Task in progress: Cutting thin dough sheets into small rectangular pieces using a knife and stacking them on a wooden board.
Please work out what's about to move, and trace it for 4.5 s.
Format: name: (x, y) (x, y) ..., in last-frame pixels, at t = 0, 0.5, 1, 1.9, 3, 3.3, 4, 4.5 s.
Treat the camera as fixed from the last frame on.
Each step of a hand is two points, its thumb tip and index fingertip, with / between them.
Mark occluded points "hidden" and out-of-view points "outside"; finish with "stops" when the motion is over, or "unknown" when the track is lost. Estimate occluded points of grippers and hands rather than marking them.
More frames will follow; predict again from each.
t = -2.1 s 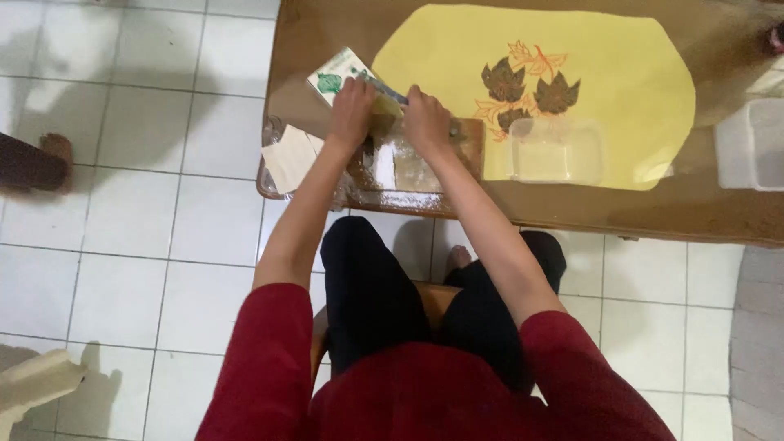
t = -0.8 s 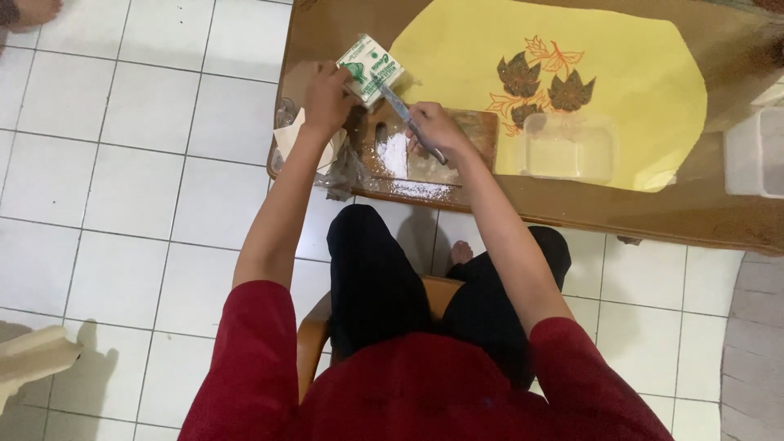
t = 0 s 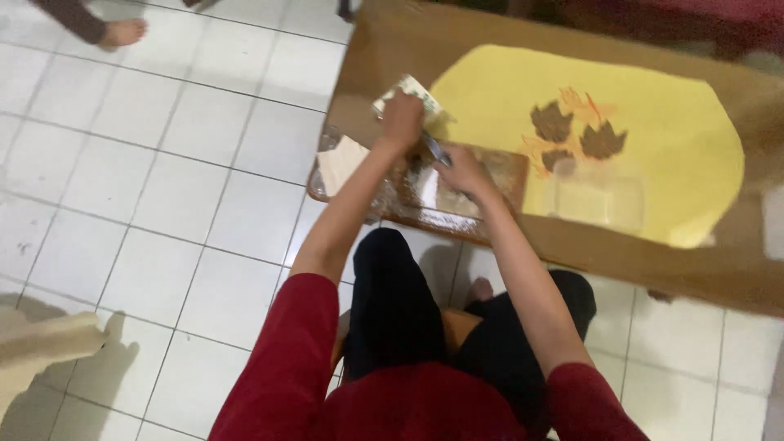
kitchen knife with dark handle: (434, 147) (434, 146) (430, 149) (459, 161) (493, 169) stops
thin square dough sheets: (342, 164) (342, 164) (342, 164) (342, 164) (359, 163) (360, 163) (357, 162) (365, 135)
left hand: (419, 114)/(414, 112) (417, 124)/(418, 109) (418, 116)/(418, 108) (412, 120)/(408, 109) (350, 162)/(342, 139) (349, 161)/(342, 137) (348, 133)/(348, 130) (344, 127)/(343, 123)
right hand: (432, 170)/(433, 158) (438, 168)/(436, 149) (431, 164)/(429, 151) (463, 180)/(461, 159) (492, 193)/(500, 195) stops

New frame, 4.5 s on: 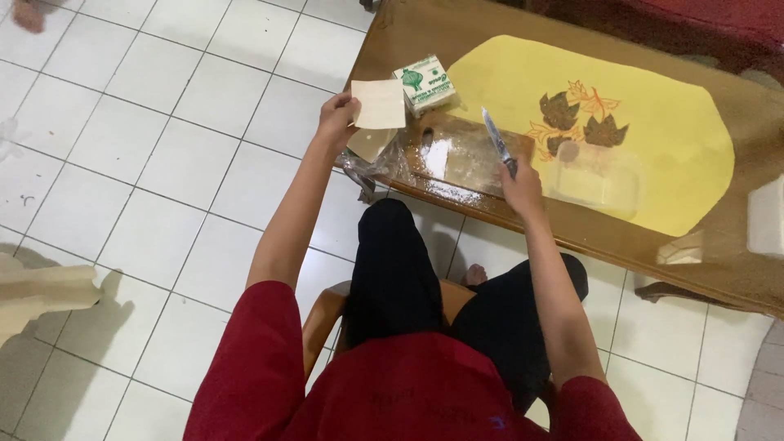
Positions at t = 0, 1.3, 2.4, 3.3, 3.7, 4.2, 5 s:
kitchen knife with dark handle: (500, 145) (458, 162) (480, 162) (511, 144) (492, 141) (499, 144) (507, 151)
thin square dough sheets: (379, 104) (450, 135) (440, 136) (347, 87) (357, 120) (360, 121) (331, 93)
left hand: (358, 96)/(356, 94) (441, 148)/(446, 126) (435, 146)/(429, 130) (346, 84)/(352, 76) (347, 129)/(341, 112) (349, 134)/(339, 118) (337, 107)/(339, 94)
right hand: (499, 165)/(504, 171) (470, 181)/(469, 172) (486, 174)/(484, 166) (514, 171)/(508, 169) (495, 167)/(490, 163) (502, 167)/(498, 166) (509, 174)/(503, 173)

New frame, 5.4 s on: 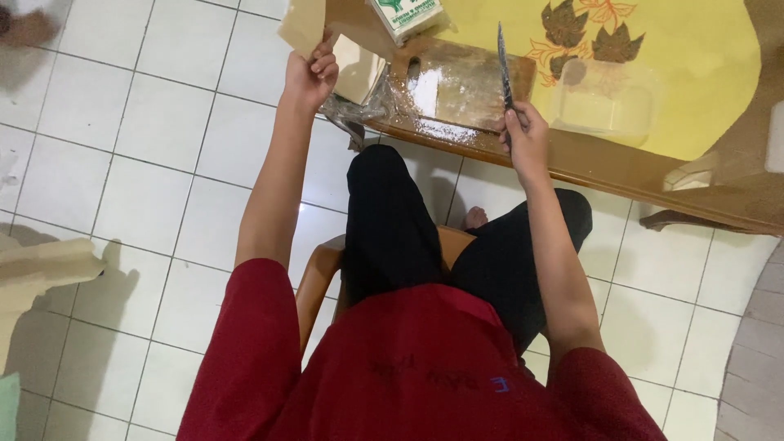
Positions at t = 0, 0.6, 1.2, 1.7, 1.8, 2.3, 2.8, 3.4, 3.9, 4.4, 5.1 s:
kitchen knife with dark handle: (506, 83) (473, 91) (443, 81) (447, 83) (446, 83) (456, 86) (464, 80) (463, 82) (453, 92) (455, 90) (455, 96)
thin square dough sheets: (304, 22) (378, 44) (429, 55) (428, 57) stops
left hand: (322, 44)/(329, 29) (367, 55)/(362, 46) (415, 59)/(422, 41) (408, 62)/(417, 55) (408, 62)/(417, 56) (412, 63)/(415, 58) (415, 69)/(418, 53) (410, 70)/(418, 55) stops
right hand: (508, 110)/(502, 109) (475, 114)/(471, 101) (455, 111)/(449, 88) (460, 109)/(455, 86) (459, 111)/(454, 86) (465, 110)/(460, 85) (471, 111)/(469, 85) (475, 114)/(471, 92) (469, 124)/(464, 102) (471, 127)/(466, 103) (470, 131)/(464, 109)

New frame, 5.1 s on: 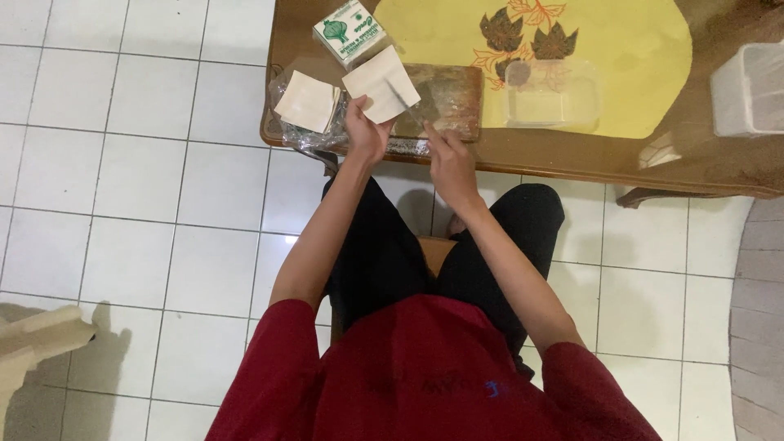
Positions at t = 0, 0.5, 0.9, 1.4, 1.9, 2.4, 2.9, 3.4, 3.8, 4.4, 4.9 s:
thin square dough sheets: (381, 85) (380, 82) (385, 90) (392, 96) (392, 99) (397, 101) (398, 103) (398, 102) (396, 96) (396, 90) (391, 89)

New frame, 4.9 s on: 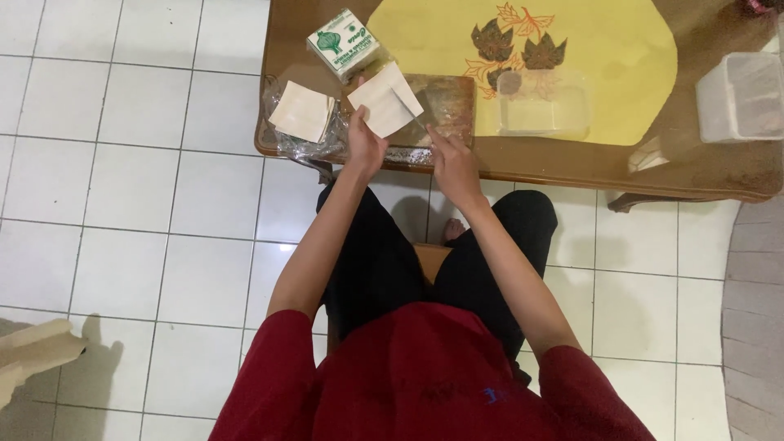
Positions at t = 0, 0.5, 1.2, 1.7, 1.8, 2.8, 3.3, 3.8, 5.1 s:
kitchen knife with dark handle: (419, 120) (411, 125) (408, 129) (400, 136) (398, 140) (400, 143) (405, 140) (421, 127) (455, 79)
thin square dough sheets: (386, 99) (385, 98) (388, 96) (384, 94) (383, 94) (388, 95) (388, 94) (382, 95) (423, 136)
left hand: (360, 92)/(374, 87) (358, 92)/(372, 87) (358, 89)/(374, 83) (358, 95)/(376, 87) (353, 88)/(371, 81) (354, 77)/(362, 75) (359, 63)/(356, 71) (352, 81)/(355, 75) (426, 136)/(425, 112)
right hand: (436, 147)/(426, 128) (432, 150)/(421, 130) (427, 152)/(415, 136) (421, 158)/(411, 143) (420, 163)/(408, 145) (428, 163)/(414, 147) (428, 163)/(417, 146) (440, 156)/(426, 135) (437, 121)/(452, 104)

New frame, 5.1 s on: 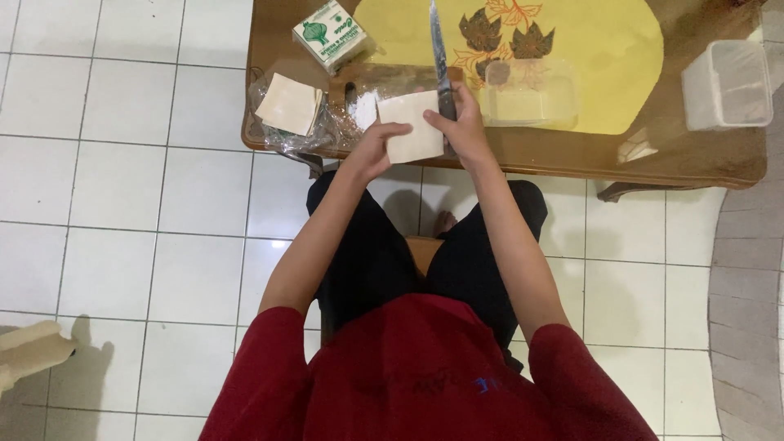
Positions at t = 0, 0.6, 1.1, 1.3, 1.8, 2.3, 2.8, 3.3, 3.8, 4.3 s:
kitchen knife with dark handle: (441, 67) (403, 119) (399, 117) (401, 118) (403, 117) (409, 119) (402, 124) (419, 117) (416, 120) (409, 121)
thin square dough sheets: (410, 126) (402, 116) (402, 116) (401, 116) (399, 116) (395, 117) stops
left hand: (414, 126)/(412, 102) (399, 113)/(394, 106) (405, 119)/(399, 105) (405, 117)/(399, 103) (401, 112)/(391, 102) (400, 117)/(386, 103) (395, 117)/(380, 102) stops
right hand: (424, 111)/(439, 93) (417, 135)/(408, 121) (420, 136)/(409, 124) (420, 134)/(410, 123) (420, 135)/(408, 124) (424, 136)/(413, 125) (420, 143)/(411, 132) (431, 135)/(420, 121) (425, 137)/(416, 121) (423, 141)/(414, 127)

